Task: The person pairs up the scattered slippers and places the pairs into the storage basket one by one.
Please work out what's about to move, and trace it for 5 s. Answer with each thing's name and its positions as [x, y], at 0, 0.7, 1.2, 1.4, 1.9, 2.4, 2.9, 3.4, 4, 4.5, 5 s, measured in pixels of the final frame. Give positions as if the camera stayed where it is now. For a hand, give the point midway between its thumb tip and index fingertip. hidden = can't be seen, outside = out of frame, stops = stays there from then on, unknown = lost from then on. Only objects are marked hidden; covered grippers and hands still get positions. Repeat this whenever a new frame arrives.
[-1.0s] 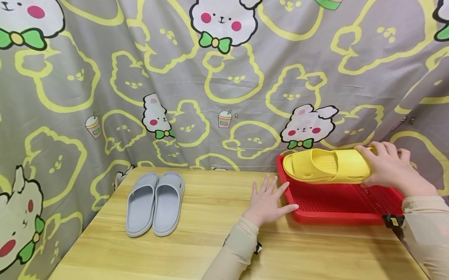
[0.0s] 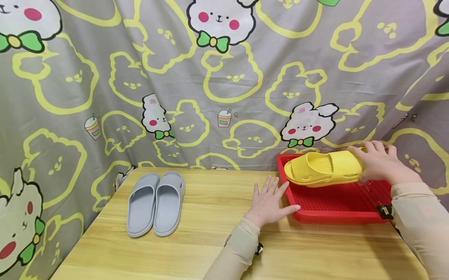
nested pair of yellow slippers: [330, 169] [326, 171] [326, 171] [326, 172] [325, 173] [325, 175] [324, 175] stops
right hand: [357, 167] [353, 169] [354, 170] [355, 171] [357, 172] [355, 174] [354, 175] [352, 176] [349, 178] stops

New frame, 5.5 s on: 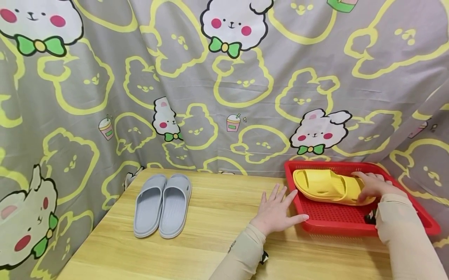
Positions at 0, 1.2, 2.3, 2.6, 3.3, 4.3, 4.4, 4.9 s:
right hand: [358, 189] [354, 167] [346, 159] [342, 159] [339, 161] [314, 175] [311, 175] [294, 182]

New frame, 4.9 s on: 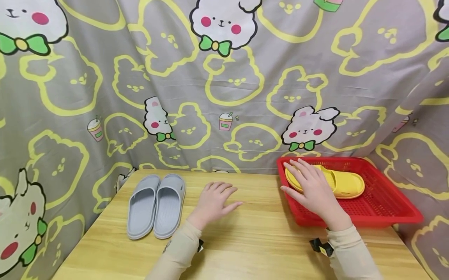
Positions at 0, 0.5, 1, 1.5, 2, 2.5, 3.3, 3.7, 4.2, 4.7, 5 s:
left hand: [239, 197] [224, 195] [211, 195] [198, 195] [185, 193] [171, 191] [162, 185] [159, 183] [155, 184] stops
right hand: [286, 179] [272, 187] [262, 194] [250, 201] [237, 204] [222, 206] [202, 210] [196, 207] [191, 202] [185, 198] [182, 196]

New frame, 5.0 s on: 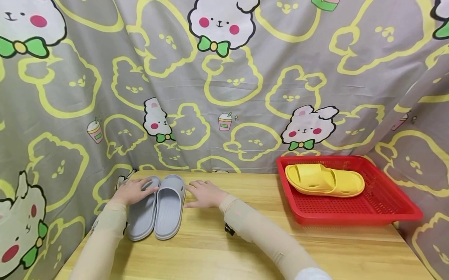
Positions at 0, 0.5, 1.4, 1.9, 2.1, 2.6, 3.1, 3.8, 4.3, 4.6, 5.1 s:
gray slipper: [143, 208] [143, 208] [143, 208] [143, 200] [142, 198] [141, 196] [142, 198] [142, 201] stops
right hand: [182, 197] [179, 194] [171, 187] [170, 186] [170, 184] [169, 183] [168, 183] [171, 183] [174, 184] [176, 183] [178, 183]

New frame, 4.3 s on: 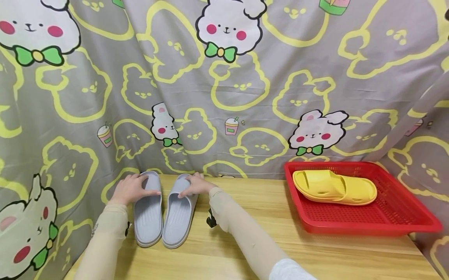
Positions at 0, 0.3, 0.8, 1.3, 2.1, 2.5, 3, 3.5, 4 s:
gray slipper: [148, 208] [149, 208] [150, 207] [149, 205] [148, 203] [150, 198] [152, 192] [155, 191] [163, 190]
gray slipper: [180, 210] [181, 209] [182, 208] [185, 207] [188, 203] [192, 198] [198, 192] [203, 187] [209, 181]
left hand: [152, 186] [153, 186] [153, 185] [150, 184] [146, 183] [144, 181] [143, 179] [141, 180] [146, 181]
right hand: [181, 188] [182, 187] [185, 187] [190, 186] [196, 183] [205, 179] [212, 175] [218, 173] [225, 170]

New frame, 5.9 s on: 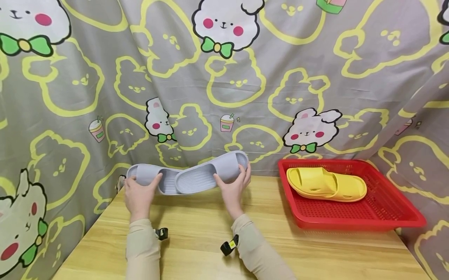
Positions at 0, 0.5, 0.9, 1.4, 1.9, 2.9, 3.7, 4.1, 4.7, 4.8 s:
gray slipper: [212, 173] [213, 174] [211, 175] [204, 177] [201, 177] [194, 177] [196, 186] [197, 185] [194, 187] [194, 188]
right hand: [226, 170] [226, 172] [225, 173] [217, 176] [214, 176] [211, 174] [210, 184] [210, 185] [208, 187] [207, 187]

